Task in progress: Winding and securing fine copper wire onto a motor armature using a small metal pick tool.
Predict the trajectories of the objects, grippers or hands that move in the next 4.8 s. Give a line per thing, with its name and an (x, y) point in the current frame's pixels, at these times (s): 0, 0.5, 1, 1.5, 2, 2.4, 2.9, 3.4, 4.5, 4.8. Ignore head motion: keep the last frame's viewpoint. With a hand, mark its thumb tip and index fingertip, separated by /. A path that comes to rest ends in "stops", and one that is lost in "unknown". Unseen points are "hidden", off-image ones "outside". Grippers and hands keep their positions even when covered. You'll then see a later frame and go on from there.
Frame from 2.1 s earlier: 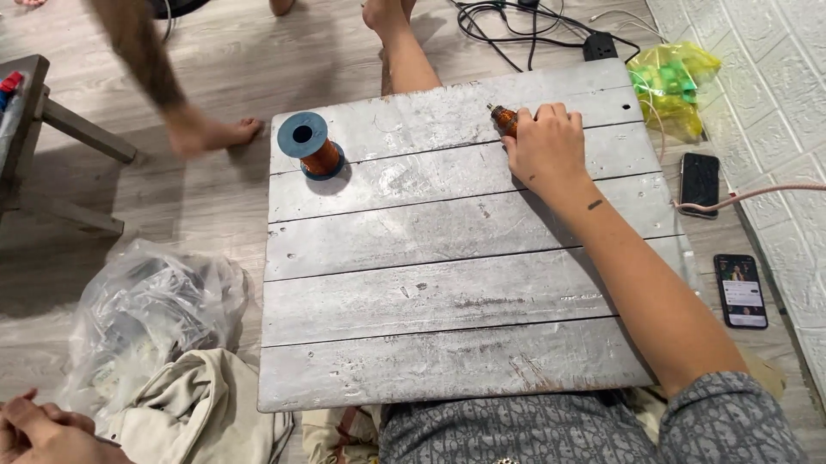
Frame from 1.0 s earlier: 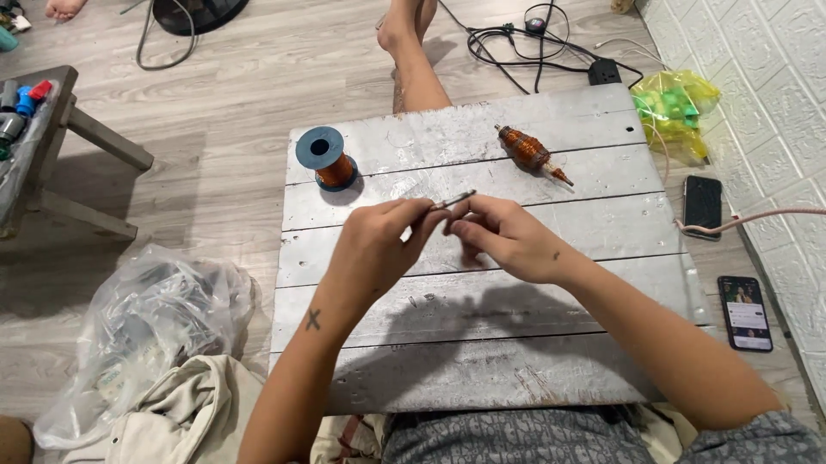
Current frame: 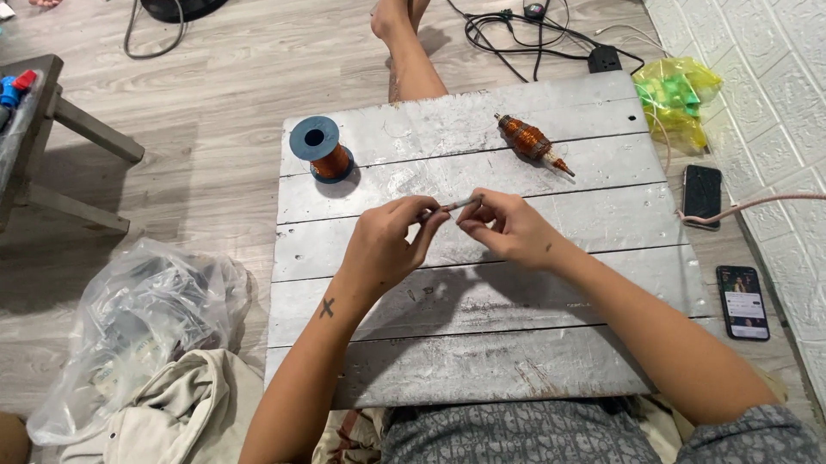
small metal pick tool: (453, 206) (465, 230) (459, 202) (473, 239) (452, 198) (472, 251) (454, 207) (454, 207) (460, 214) (465, 248)
left hand: (442, 210)/(441, 208) (452, 234)/(455, 232) (437, 208)/(441, 207) (454, 239)/(456, 239) (436, 207)/(436, 212) (455, 254)/(455, 254) (439, 215)/(442, 225) (438, 219)/(437, 220) (445, 221)/(446, 227) (451, 248)/(449, 254)
right hand: (467, 225)/(463, 221) (473, 218)/(467, 214) (470, 225)/(459, 224) (481, 204)/(478, 201) (464, 232)/(458, 227) (475, 214)/(471, 212) (464, 229)/(462, 227) stops

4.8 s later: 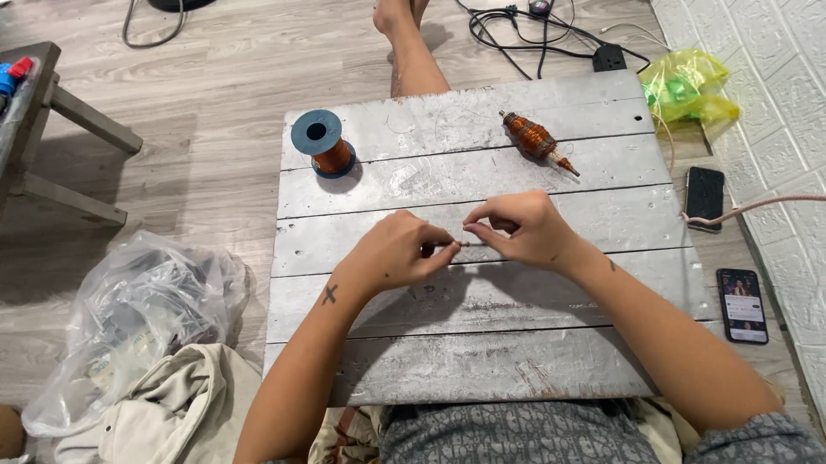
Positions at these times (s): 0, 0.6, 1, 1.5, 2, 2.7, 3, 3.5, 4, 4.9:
small metal pick tool: (467, 245) (471, 244) (455, 209) (468, 215) (460, 230) (459, 206) (467, 215) (472, 247) (449, 198) (462, 204)
left hand: (453, 244)/(451, 250) (460, 242)/(463, 252) (441, 220)/(434, 220) (450, 224)/(455, 219) (442, 241)/(443, 238) (444, 219)/(448, 213) (448, 218)/(456, 215) (455, 247)/(457, 237) (435, 208)/(436, 216) (450, 211)/(448, 223)
right hand: (471, 221)/(466, 221) (467, 216)/(460, 216) (463, 237)/(459, 233) (471, 223)/(464, 220) (471, 232)/(469, 228) (473, 224)/(468, 224) (471, 221)/(473, 225) (479, 205)/(467, 202) (468, 232)/(459, 230) (465, 227)/(462, 224)

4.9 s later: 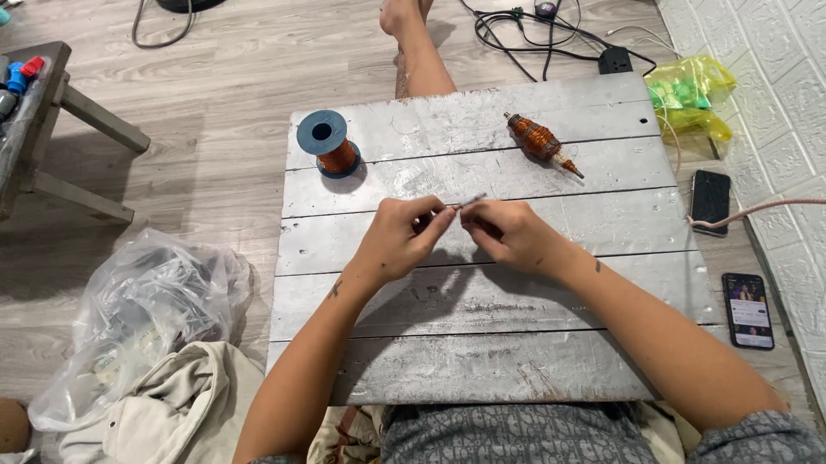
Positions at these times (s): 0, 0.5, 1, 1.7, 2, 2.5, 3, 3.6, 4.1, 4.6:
small metal pick tool: (463, 204) (446, 196) (456, 276) (440, 200) (461, 251) (450, 230) (443, 246) (469, 240) stops
smartphone with lit screen: (747, 311) (747, 311) (747, 311) (747, 311) (747, 311) (747, 311) (747, 311) (741, 286) stops
left hand: (451, 211)/(449, 223) (434, 204)/(426, 223) (448, 272)/(451, 288) (430, 206)/(421, 228) (453, 245)/(440, 269) (438, 233)/(426, 254) (438, 251)/(420, 270) (463, 245)/(448, 263) (460, 243)/(448, 259) (459, 240)/(441, 262)
right hand: (467, 227)/(463, 223) (464, 228)/(457, 229) (477, 247)/(471, 239) (464, 235)/(460, 232) (465, 236)/(459, 235) (457, 251)/(444, 249) outside (708, 279)/(748, 262) (707, 276)/(754, 262) (708, 280)/(759, 260)

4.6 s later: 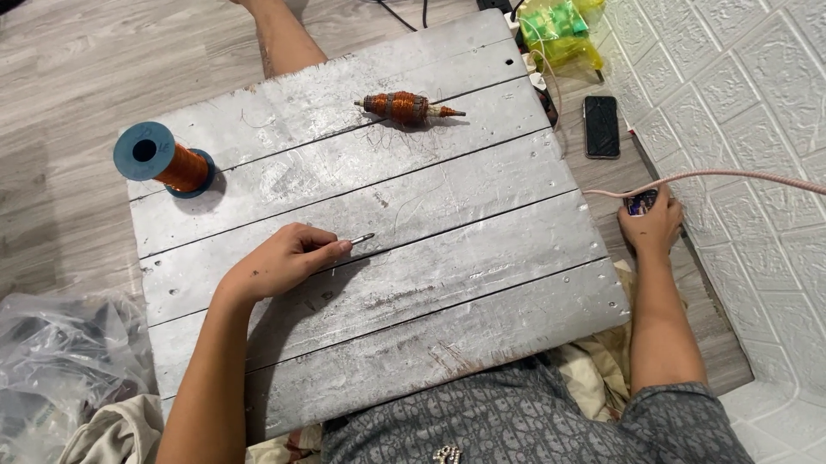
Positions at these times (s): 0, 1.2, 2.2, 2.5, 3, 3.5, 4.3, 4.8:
smartphone with lit screen: (645, 213) hidden hidden (617, 202) (627, 206) (628, 204) (627, 206) (623, 212)
left hand: (347, 248)/(336, 274) (340, 241)/(316, 276) (340, 239)/(321, 274) (339, 245)/(332, 268) (337, 243)/(328, 270) (338, 242)/(326, 271) (336, 242)/(332, 267) (334, 239)/(334, 259)
right hand: (622, 210)/(663, 181) (581, 210)/(595, 195) (591, 231)/(591, 178) (650, 225)/(621, 175) (654, 197)/(638, 169) (647, 211)/(635, 176) (621, 235)/(633, 187) (588, 279)/(588, 299)

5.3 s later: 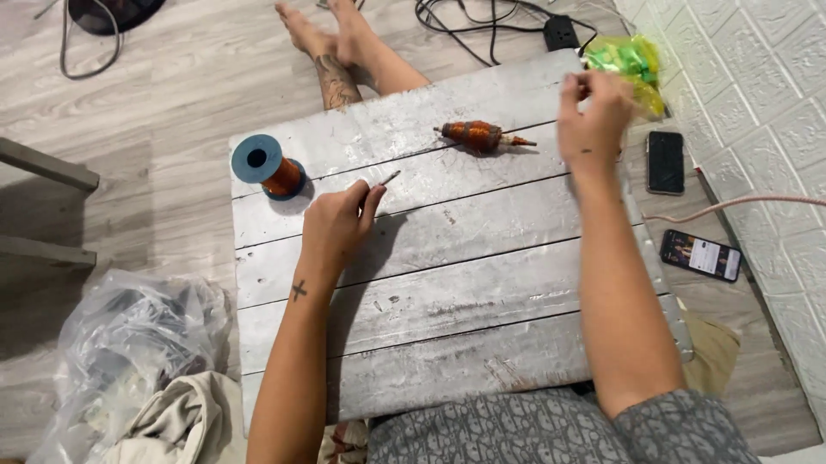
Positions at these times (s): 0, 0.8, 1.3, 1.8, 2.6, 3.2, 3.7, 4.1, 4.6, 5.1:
small metal pick tool: (385, 182) (378, 165) (395, 185) (375, 194) (395, 229) (381, 198) (378, 196) (390, 209) (408, 227) (395, 204)
left hand: (381, 188)/(362, 211) (376, 170)/(358, 190) (390, 188)/(372, 203) (371, 198)/(360, 221) (395, 229)/(383, 238) (376, 210)/(372, 214) (369, 204)/(369, 205) (385, 220)/(383, 215) (391, 233)/(394, 232) (382, 214)/(384, 215)
right hand: (571, 75)/(566, 90) (576, 98)/(595, 76) (452, 134)/(453, 77) (385, 221)/(393, 132) (409, 230)/(408, 227) (409, 219)/(409, 215) (405, 222)/(407, 217) (409, 226)/(410, 220) (422, 232)/(428, 229) (415, 227)/(420, 222)

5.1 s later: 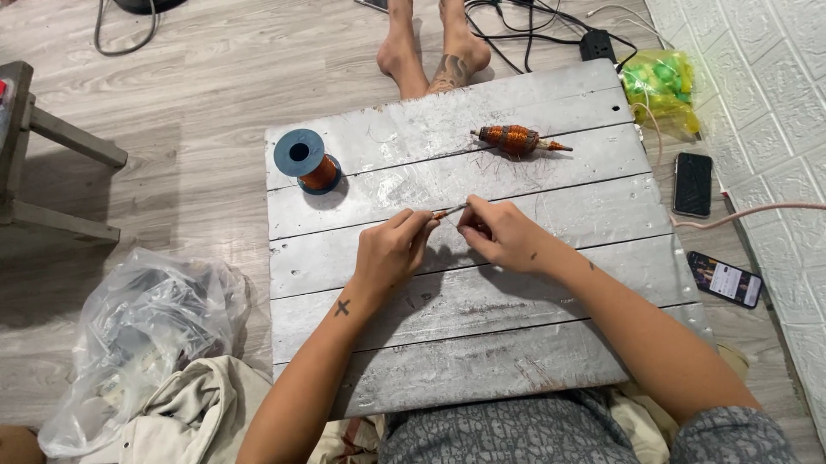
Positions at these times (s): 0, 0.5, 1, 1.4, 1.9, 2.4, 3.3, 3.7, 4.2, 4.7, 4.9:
small metal pick tool: (447, 211) (453, 226) (452, 219) (469, 252) (444, 210) (463, 256) (450, 236) (443, 212) (458, 242) (444, 214) (447, 217)
left hand: (434, 220)/(434, 221) (433, 233)/(444, 227) (441, 225)/(442, 226) (453, 256)/(450, 257) (432, 220)/(432, 223) (444, 256)/(445, 260) (439, 245)/(433, 251) (432, 221)/(433, 227) (443, 253)/(449, 249) (429, 227)/(431, 228) (432, 227)/(435, 232)
right hand: (462, 235)/(467, 230) (472, 231)/(473, 225) (470, 235)/(472, 232) (478, 225)/(484, 220) (463, 238)/(466, 234) (461, 230)/(465, 227) (458, 232)/(456, 229) (456, 236)/(456, 231) (461, 229)/(459, 225) (463, 243)/(449, 232) (462, 236)/(448, 226)

